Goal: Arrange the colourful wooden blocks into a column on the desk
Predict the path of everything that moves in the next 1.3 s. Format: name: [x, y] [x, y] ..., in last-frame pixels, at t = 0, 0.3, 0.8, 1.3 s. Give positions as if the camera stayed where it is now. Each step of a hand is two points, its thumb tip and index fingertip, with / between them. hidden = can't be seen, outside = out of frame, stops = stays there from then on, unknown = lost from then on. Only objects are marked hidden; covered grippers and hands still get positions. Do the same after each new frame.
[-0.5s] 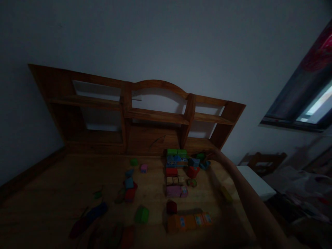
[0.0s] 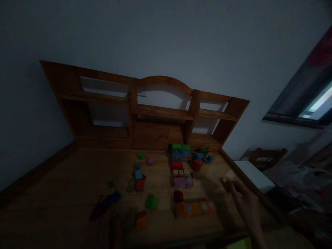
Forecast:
right hand: [228, 183]/[226, 187] [223, 197]/[227, 212] [219, 200]/[220, 212] [221, 199]/[226, 219]

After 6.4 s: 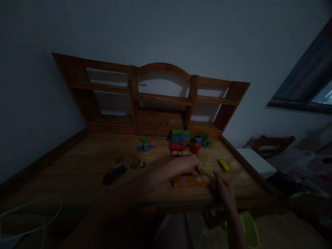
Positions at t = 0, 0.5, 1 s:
right hand: [214, 171]/[216, 187] [205, 166]/[201, 169] [194, 165]/[193, 172]

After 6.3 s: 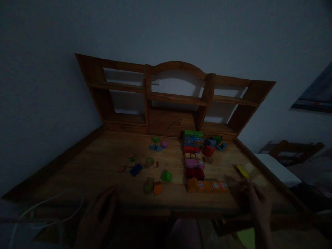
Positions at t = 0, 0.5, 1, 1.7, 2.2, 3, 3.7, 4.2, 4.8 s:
dark blue flat block: [136, 169] [135, 170] [141, 171] stops
small wooden cube with orange side: [156, 164] [156, 164] [156, 164] [156, 164] [156, 164] [157, 161] [179, 195] [200, 150] [193, 153]
left hand: [112, 203]/[116, 191] [137, 170]/[135, 164] [143, 176]/[141, 168] [147, 187]/[149, 177] [145, 174]/[147, 168] [157, 165]/[159, 157] [174, 200]/[186, 182] [139, 187]/[142, 176] [129, 194]/[134, 188]
right hand: [246, 182]/[243, 185] [239, 184]/[236, 183] [239, 184]/[235, 182] [238, 183]/[234, 184] [238, 182]/[235, 182] [238, 178]/[232, 180] [187, 205]/[180, 190] [201, 155]/[198, 151] [196, 156]/[192, 155]

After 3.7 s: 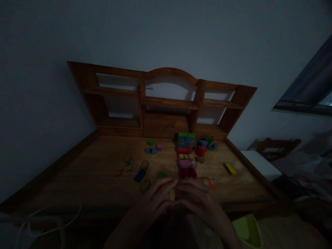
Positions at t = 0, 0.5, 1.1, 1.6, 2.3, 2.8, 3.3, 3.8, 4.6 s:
small wooden cube with orange side: [172, 194] [192, 151] [186, 154] [186, 155] hidden hidden hidden hidden hidden
small wooden block with red side: [119, 173] [119, 173] [119, 173] [119, 173] [119, 173] [119, 173] [118, 173] [144, 165] [181, 154]
left hand: [168, 198]/[178, 182] [136, 189]/[138, 179] [127, 197]/[132, 190] [127, 197]/[132, 190] [128, 193]/[133, 188] [119, 180]/[118, 172] [118, 175]/[117, 169] [148, 159]/[147, 152] [182, 157]/[182, 153]
right hand: [179, 202]/[173, 190] [193, 156]/[190, 153] [189, 157]/[185, 156] [190, 158]/[186, 158] [215, 154]/[212, 153] [223, 183]/[221, 183] [228, 185]/[226, 183] [227, 184]/[225, 184] [226, 183]/[222, 184]

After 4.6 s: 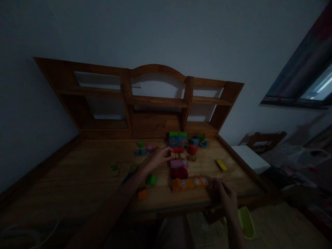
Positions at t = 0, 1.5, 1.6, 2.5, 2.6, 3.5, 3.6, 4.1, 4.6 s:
dark blue flat block: [127, 178] [127, 178] [127, 178] [127, 180] [127, 180] [127, 181] [126, 181] [121, 185] [134, 199]
left hand: [172, 157]/[173, 153] [122, 161]/[126, 156] [114, 179]/[118, 170] [126, 196]/[134, 183] [127, 196]/[134, 182] [127, 196]/[132, 183] [126, 196]/[132, 183] [120, 194]/[123, 190] [126, 210]/[126, 190]
right hand: [216, 180]/[213, 182] [214, 180]/[211, 184] [214, 180]/[212, 184] [216, 180]/[215, 183] [216, 180]/[215, 183] [215, 180]/[215, 188] [214, 180]/[215, 188] [216, 180]/[215, 185] [184, 208]/[184, 194]

